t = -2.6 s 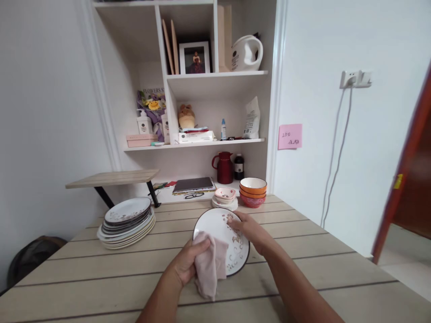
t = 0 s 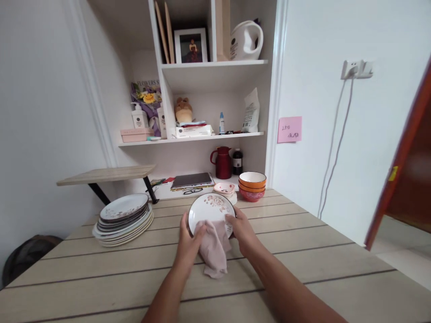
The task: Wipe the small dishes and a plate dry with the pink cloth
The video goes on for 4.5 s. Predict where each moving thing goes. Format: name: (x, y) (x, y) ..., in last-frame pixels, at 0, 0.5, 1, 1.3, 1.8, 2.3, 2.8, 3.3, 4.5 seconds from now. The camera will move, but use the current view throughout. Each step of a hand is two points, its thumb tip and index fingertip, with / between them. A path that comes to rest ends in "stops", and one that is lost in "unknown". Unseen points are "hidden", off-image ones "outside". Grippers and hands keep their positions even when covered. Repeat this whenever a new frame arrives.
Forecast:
white floral plate with dark rim: (211, 218) (215, 215) (218, 211) (217, 210) (211, 233) (211, 237) (194, 213) (206, 217) (203, 217)
pink cloth: (213, 246) (219, 231) (219, 237) (214, 239) (196, 237) (192, 244) (191, 233) (200, 236) (195, 233)
left hand: (204, 224)/(191, 214) (212, 232)/(208, 236) (221, 235)/(214, 221) (212, 233)/(207, 227) (198, 225)/(179, 211) (201, 232)/(199, 226) (190, 220)/(186, 216) (200, 223)/(192, 217) (193, 220)/(190, 217)

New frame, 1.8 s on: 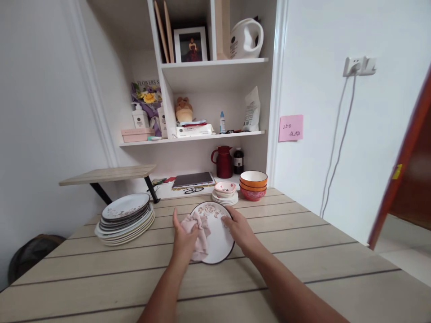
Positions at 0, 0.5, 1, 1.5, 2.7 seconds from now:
white floral plate with dark rim: (212, 232) (212, 236) (194, 213) (206, 217) (204, 217)
left hand: (199, 225)/(180, 210) (201, 231)/(199, 225) (191, 219)/(187, 215) (201, 222)/(193, 216) (194, 219)/(191, 216)
right hand: (224, 217)/(218, 206) (220, 217)/(216, 204) (206, 221)/(210, 206) (219, 216)/(218, 207) (213, 219)/(215, 205)

